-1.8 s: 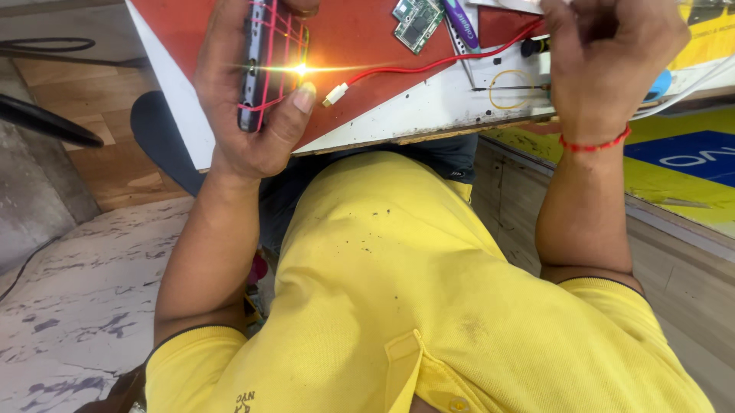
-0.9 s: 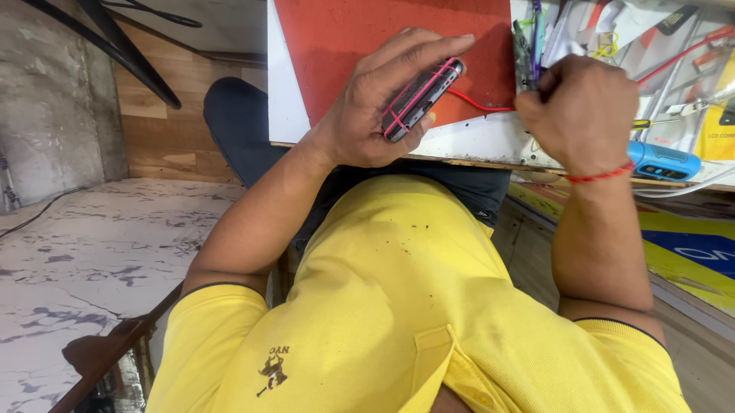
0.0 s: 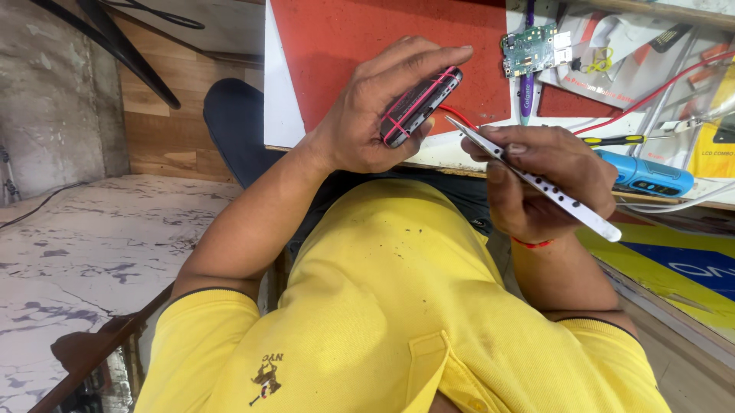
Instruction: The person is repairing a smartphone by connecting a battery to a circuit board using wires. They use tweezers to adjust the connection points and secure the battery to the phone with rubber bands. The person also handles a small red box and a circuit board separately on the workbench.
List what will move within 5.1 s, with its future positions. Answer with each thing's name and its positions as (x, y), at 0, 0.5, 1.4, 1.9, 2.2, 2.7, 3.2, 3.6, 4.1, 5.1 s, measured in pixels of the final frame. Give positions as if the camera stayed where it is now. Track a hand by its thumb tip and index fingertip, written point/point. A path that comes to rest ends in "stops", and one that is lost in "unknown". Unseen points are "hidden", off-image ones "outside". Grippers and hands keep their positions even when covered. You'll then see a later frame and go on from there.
smartphone wrapped in rubber bands: (419, 106) (425, 112) (365, 85) (332, 64) (337, 64) (366, 74) (398, 93) (406, 104) stops
perforated metal tweezers: (535, 180) (535, 167) (434, 121) (468, 136) (494, 120) (543, 88) (543, 182) (503, 181) stops
left hand: (437, 119)/(456, 53) (427, 131)/(463, 60) (385, 101)/(393, 39) (357, 67)/(347, 63) (366, 70)/(354, 82) (390, 87)/(394, 52) (416, 109)/(431, 36) (416, 127)/(441, 53) stops
right hand: (497, 159)/(521, 151) (496, 147)/(526, 133) (461, 109)/(455, 95) (459, 104)/(456, 95) (454, 102)/(450, 89) (508, 101)/(499, 95) (489, 147)/(491, 134) (445, 136)/(451, 126) (451, 134)/(456, 126) (455, 131)/(459, 127)

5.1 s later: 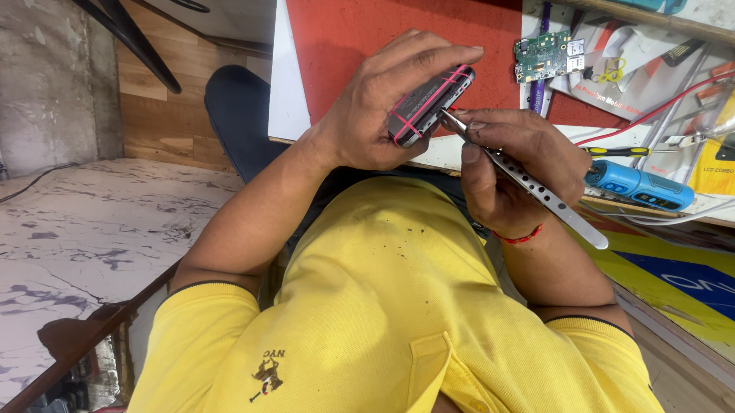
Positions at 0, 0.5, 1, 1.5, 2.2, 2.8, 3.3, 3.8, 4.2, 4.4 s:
smartphone wrapped in rubber bands: (430, 103) (428, 104) (432, 103) (409, 102) (394, 103) (405, 111) (405, 108) (382, 97) (372, 94) (372, 80)
perforated metal tweezers: (525, 180) (520, 184) (529, 176) (548, 56) (456, 78) stops
red charging cable with white plug: (586, 141) (586, 141) (586, 141) (586, 141) (578, 140) (597, 123) (599, 125) (593, 126) (578, 109) (569, 126)
left hand: (437, 128)/(469, 55) (438, 130)/(472, 56) (434, 131)/(472, 57) (419, 115)/(447, 53) (395, 115)/(428, 50) (432, 133)/(439, 56) (431, 135)/(439, 58) (415, 124)/(435, 55) (414, 118)/(427, 44) (411, 112)/(420, 24)
right hand: (478, 133)/(483, 129) (472, 138)/(483, 133) (480, 138)/(486, 131) (510, 76)/(523, 69) (475, 107)/(478, 92) (474, 128)/(456, 134) (479, 124)/(451, 126) (475, 120)/(455, 122) (459, 128)/(451, 106) (433, 155)/(470, 70)

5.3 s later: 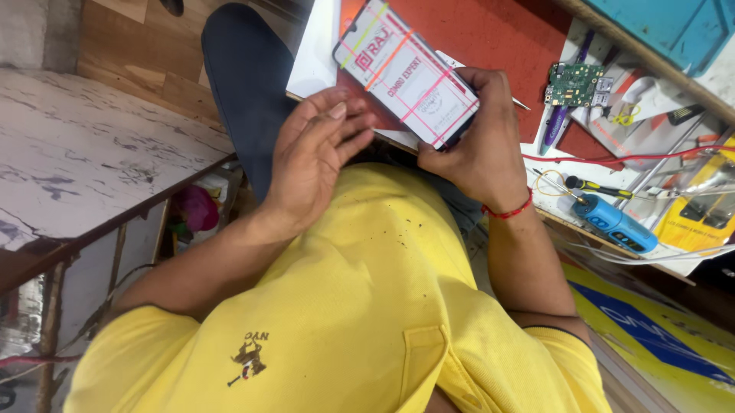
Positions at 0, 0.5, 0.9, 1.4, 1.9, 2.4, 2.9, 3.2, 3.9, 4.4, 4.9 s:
smartphone wrapped in rubber bands: (405, 75) (404, 73) (407, 76) (404, 34) (402, 30) (400, 27) (408, 33) (411, 37) (411, 39) (408, 42) (406, 45)
red charging cable with white plug: (563, 158) (561, 168) (563, 168) (581, 149) (624, 182) (592, 159) stops
left hand: (335, 114)/(346, 100) (288, 10)/(441, 16) (298, 1)/(451, 25) outside unknown
right hand: (425, 139)/(465, 74) (398, 171)/(459, 108) (402, 172)/(457, 107) (459, 118)/(474, 110) (528, 116)/(535, 110) (489, 114)/(502, 85) (478, 96)/(491, 85) (489, 94)/(496, 81) (456, 137)/(453, 110) (474, 129)/(474, 105) (482, 117)/(480, 99)

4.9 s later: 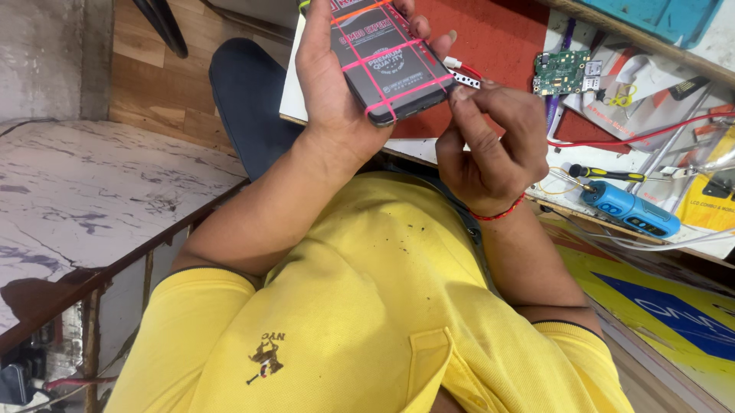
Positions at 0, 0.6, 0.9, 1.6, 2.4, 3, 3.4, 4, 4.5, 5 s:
smartphone wrapped in rubber bands: (384, 53) (385, 49) (379, 49) (377, 48) (376, 51) (381, 57) (394, 73) (421, 101) (391, 93) (395, 89)
left hand: outside outside/(388, 3) outside/(382, 7) outside/(370, 5) outside outside outside/(429, 23) (438, 99)/(456, 84) (378, 53)/(420, 43) (366, 47)/(401, 33)
right hand: (464, 113)/(455, 96) (434, 144)/(429, 121) (421, 147)/(416, 119) (409, 173)/(418, 162) (456, 98)/(460, 73) (466, 114)/(468, 92) (474, 93)/(482, 74) (466, 71)/(478, 79) (444, 141)/(457, 138) (438, 150)/(455, 153)

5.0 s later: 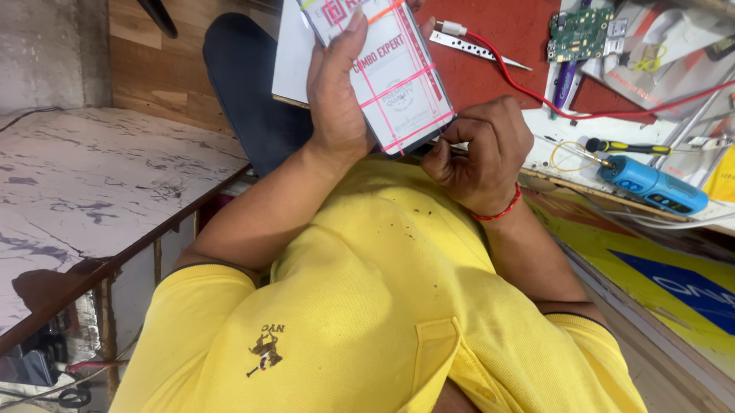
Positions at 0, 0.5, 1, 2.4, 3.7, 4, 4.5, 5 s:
smartphone wrapped in rubber bands: (386, 65) (388, 80) (422, 164) (398, 56) (386, 47) (390, 43) (384, 40) (384, 23)
left hand: (351, 20)/(389, 2) (362, 36)/(426, 35) (391, 91)/(466, 135) outside/(403, 5) outside outside outside outside
right hand: (437, 130)/(454, 132) (521, 92)/(525, 76) (488, 98)/(487, 89) (455, 112)/(501, 90) (428, 165)/(533, 99) (379, 186)/(471, 91) (375, 206)/(419, 125) (403, 171)/(497, 84)

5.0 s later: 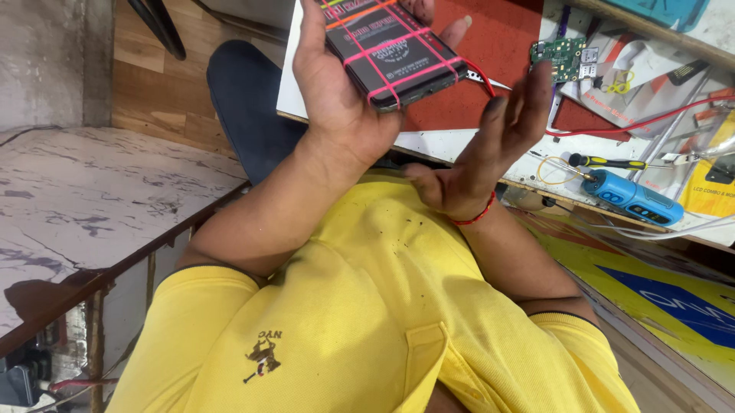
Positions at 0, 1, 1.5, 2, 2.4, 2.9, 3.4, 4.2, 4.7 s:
smartphone wrapped in rubber bands: (386, 44) (380, 44) (377, 45) (368, 49) (374, 47) (389, 64) (388, 52) (381, 92) outside
left hand: outside outside (282, 2)/(365, 3) (273, 10)/outside (314, 7)/outside (353, 24)/(401, 23) (318, 8)/outside (354, 30)/outside (373, 45)/(404, 17)
right hand: (401, 179)/(487, 99) (376, 198)/(415, 129) (359, 193)/(395, 124) (382, 202)/(413, 130) (371, 202)/(397, 119) (363, 198)/(392, 80) (443, 178)/(468, 113) (442, 99)/(406, 83) outside

